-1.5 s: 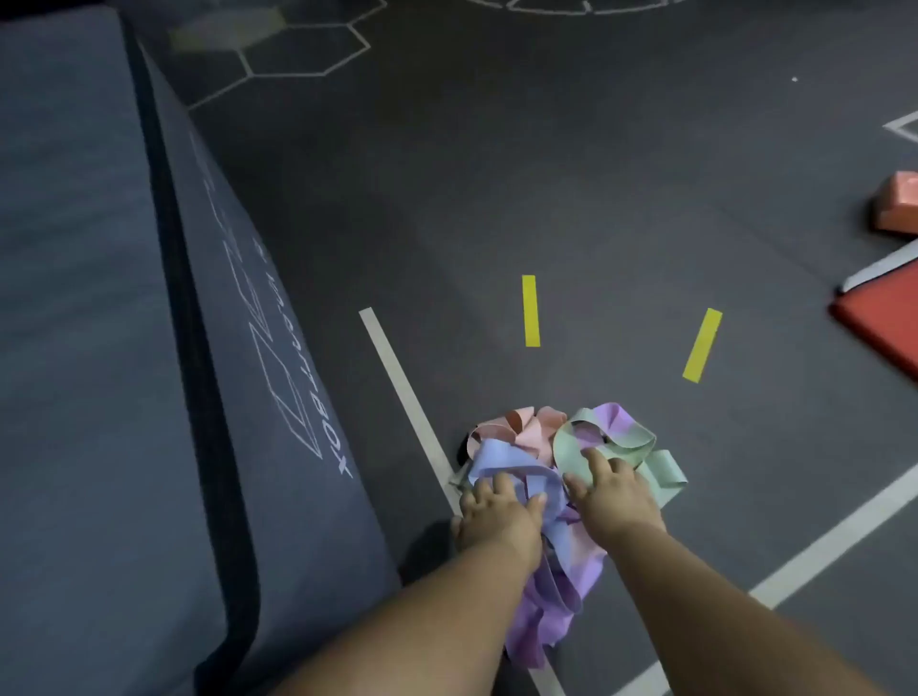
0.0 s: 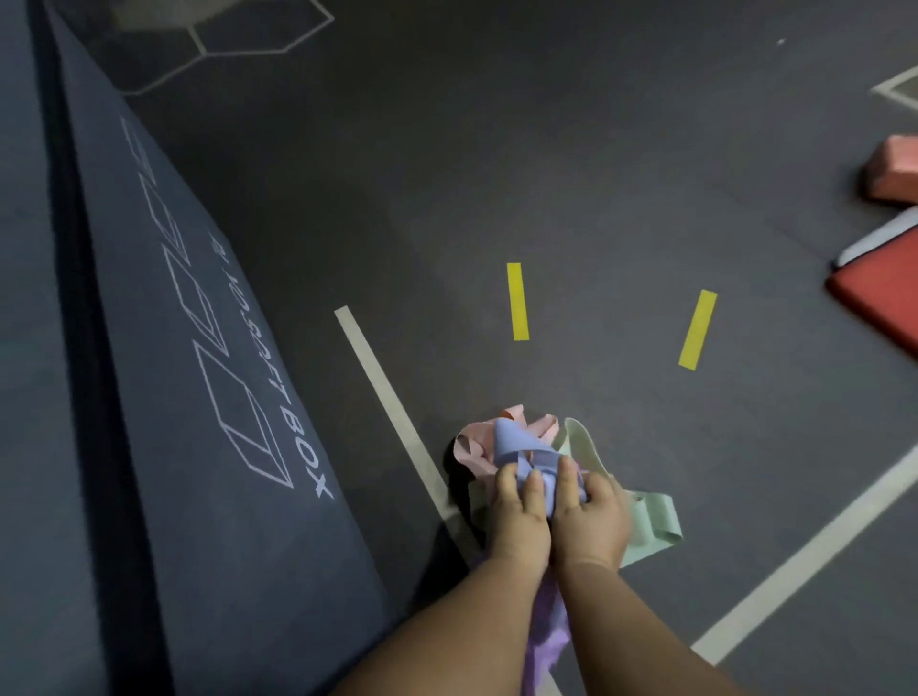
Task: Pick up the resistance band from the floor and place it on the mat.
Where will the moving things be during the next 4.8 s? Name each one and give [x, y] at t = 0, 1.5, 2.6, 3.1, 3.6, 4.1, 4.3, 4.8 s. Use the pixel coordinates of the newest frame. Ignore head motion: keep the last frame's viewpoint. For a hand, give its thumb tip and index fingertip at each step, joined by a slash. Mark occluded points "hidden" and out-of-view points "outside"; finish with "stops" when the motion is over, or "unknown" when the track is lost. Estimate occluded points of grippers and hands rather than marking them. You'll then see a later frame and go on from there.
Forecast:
large bunch of pastel resistance bands: [548, 502] hidden hidden outside outside outside outside outside

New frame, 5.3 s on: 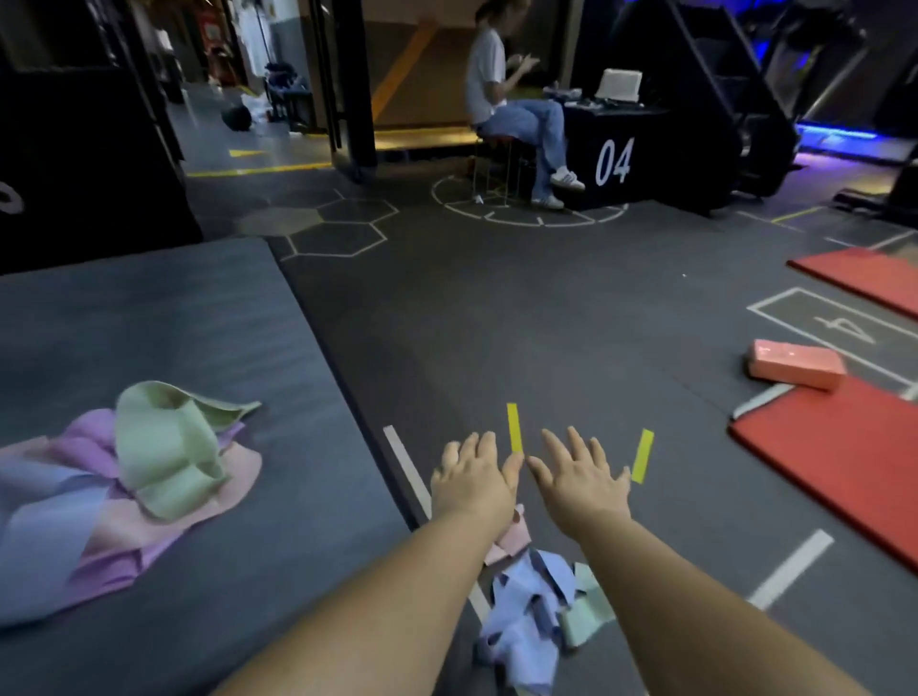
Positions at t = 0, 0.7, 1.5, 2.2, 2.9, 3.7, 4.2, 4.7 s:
small bunch of blue, pink and green bands: [534, 603] [534, 603] [535, 606] [540, 615] [537, 584] [520, 419] [304, 389] outside
left hand: [515, 449]/[487, 427] [535, 537]/[520, 517] [516, 556]/[506, 536] [528, 584]/[526, 593] [521, 545]/[528, 550] [485, 380]/[506, 398] [184, 329]/[257, 344] outside
right hand: [531, 454]/[545, 427] [543, 563]/[561, 525] [548, 654]/[547, 604] [536, 576]/[542, 581] [544, 540]/[553, 563] [526, 377]/[542, 407] [292, 308]/[324, 365] outside

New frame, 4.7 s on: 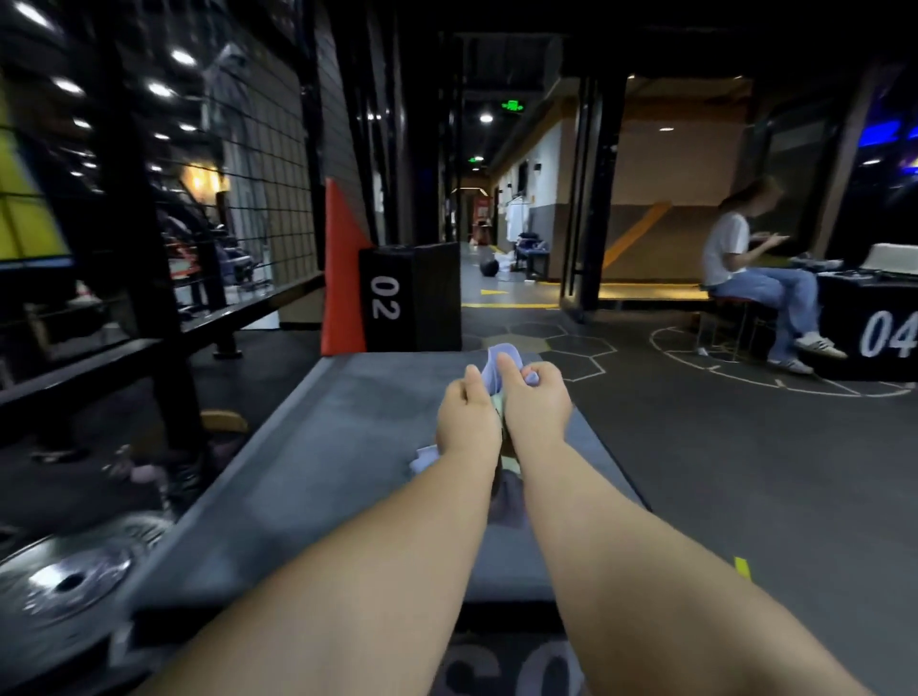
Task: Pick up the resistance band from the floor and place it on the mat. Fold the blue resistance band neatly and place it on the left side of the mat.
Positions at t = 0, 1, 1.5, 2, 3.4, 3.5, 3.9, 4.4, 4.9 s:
large bunch of pastel resistance bands: [427, 461] [427, 461] [490, 487] [502, 444] [497, 466] [498, 465] [498, 450] stops
small bunch of blue, pink and green bands: [502, 402] [470, 407] [478, 438] [494, 389] hidden hidden hidden hidden hidden
blue resistance band: hidden hidden hidden hidden hidden hidden hidden [487, 447] [478, 470]
left hand: [467, 367]/[485, 385] [458, 386]/[454, 405] [452, 430]/[441, 430] [482, 379]/[480, 383] [481, 425]/[456, 417] [481, 422]/[455, 418] [492, 404]/[468, 389] [468, 459]/[460, 434] [445, 479]/[454, 465]
right hand: [507, 359]/[522, 385] [477, 377]/[490, 390] [498, 424]/[502, 431] [505, 383]/[505, 398] [502, 425]/[510, 420] [502, 422]/[510, 414] [517, 417]/[510, 422] [516, 435]/[534, 442] [498, 465]/[507, 481]

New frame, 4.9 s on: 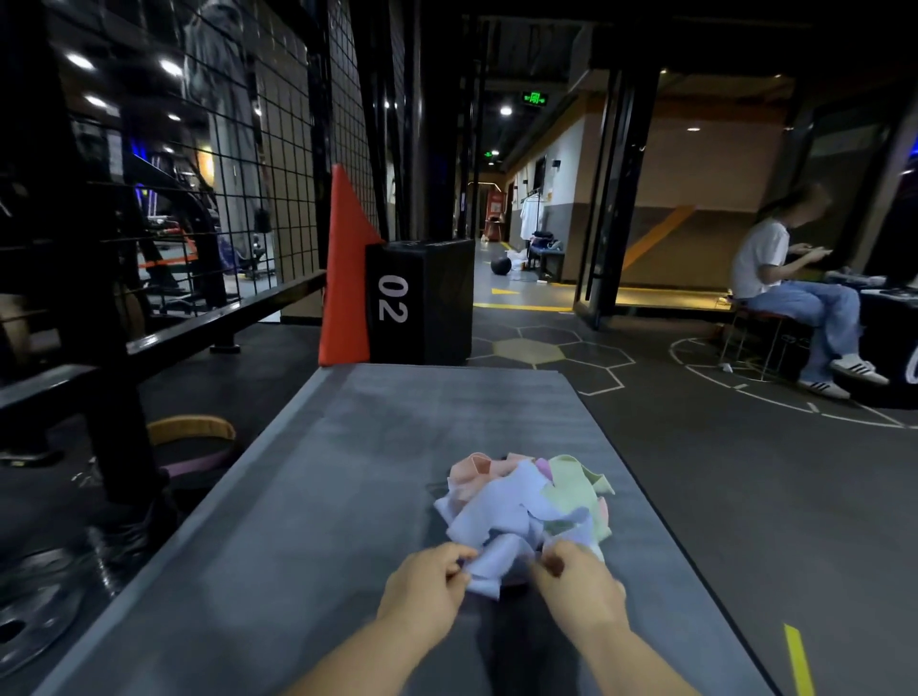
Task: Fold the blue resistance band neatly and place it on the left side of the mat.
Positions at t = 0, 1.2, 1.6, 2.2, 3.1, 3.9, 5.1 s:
blue resistance band: [509, 557] [553, 609] [560, 604] [575, 615] [534, 592] [570, 605] [609, 622]
left hand: [465, 569]/[477, 546] [489, 579]/[473, 545] [452, 540]/[458, 526] [483, 536]/[459, 526] [484, 533]/[490, 505] [459, 543]/[450, 507] [529, 591]/[527, 590]
right hand: [536, 552]/[547, 577] [662, 613]/[639, 590] [686, 621]/[662, 603] [645, 597]/[644, 585] [572, 607]/[577, 609] [604, 603]/[598, 605] [685, 680]/[674, 642]

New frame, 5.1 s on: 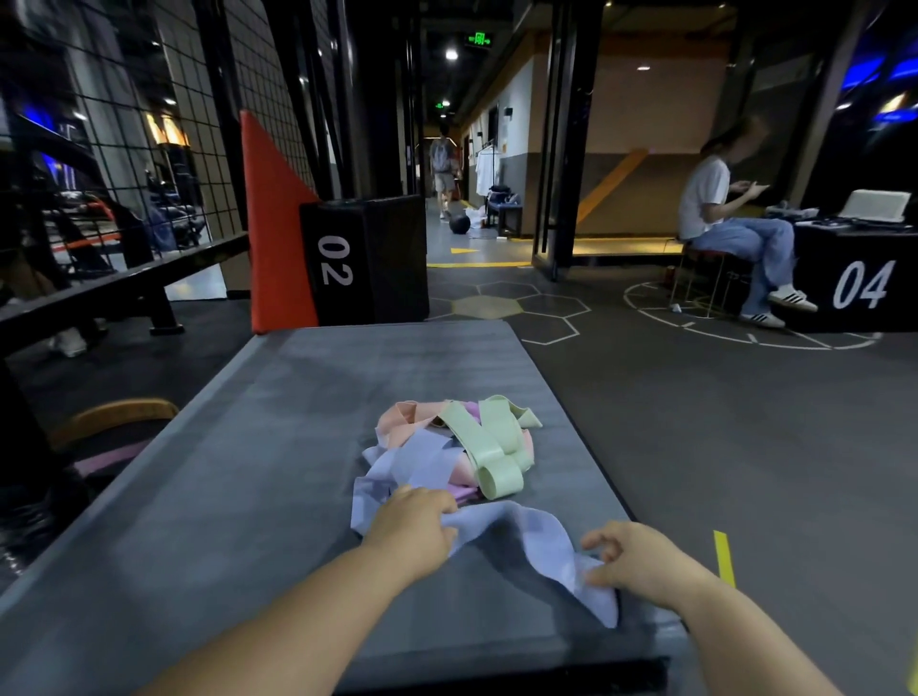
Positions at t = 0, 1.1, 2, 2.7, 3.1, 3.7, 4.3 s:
blue resistance band: [519, 537] [438, 581] [439, 577] [432, 559] [415, 554] [421, 580] [412, 566]
left hand: [442, 519]/[443, 518] [330, 571]/[326, 569] [324, 572]/[327, 566] [290, 558]/[287, 557] [266, 562]/[265, 551] [294, 573]/[279, 567] [282, 573]/[290, 570]
right hand: [586, 578]/[581, 547] [532, 545]/[525, 546] [544, 554]/[548, 541] [544, 540]/[546, 524] [534, 546]/[535, 528] [529, 552]/[536, 547] [536, 534]/[536, 542]

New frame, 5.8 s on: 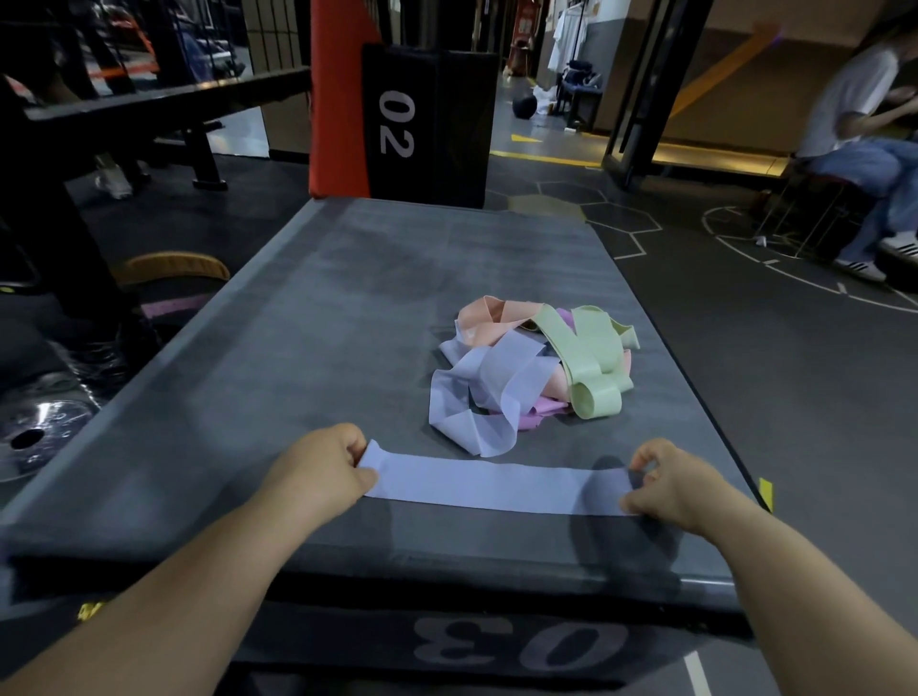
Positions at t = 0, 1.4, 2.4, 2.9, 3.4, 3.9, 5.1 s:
blue resistance band: [498, 485] [548, 469] [570, 487] [566, 492] [591, 490] [601, 493] [600, 501]
left hand: [367, 472]/[357, 466] [506, 487]/[505, 432] [533, 511]/[516, 459] [517, 479]/[513, 456] [568, 514]/[547, 494] [583, 509]/[561, 504] [578, 524]/[590, 463]
right hand: [623, 506]/[632, 473] [571, 448]/[579, 457] [611, 468]/[625, 462] [626, 491]/[624, 474] [634, 446]/[632, 430] [641, 449]/[623, 430] [611, 466]/[605, 427]

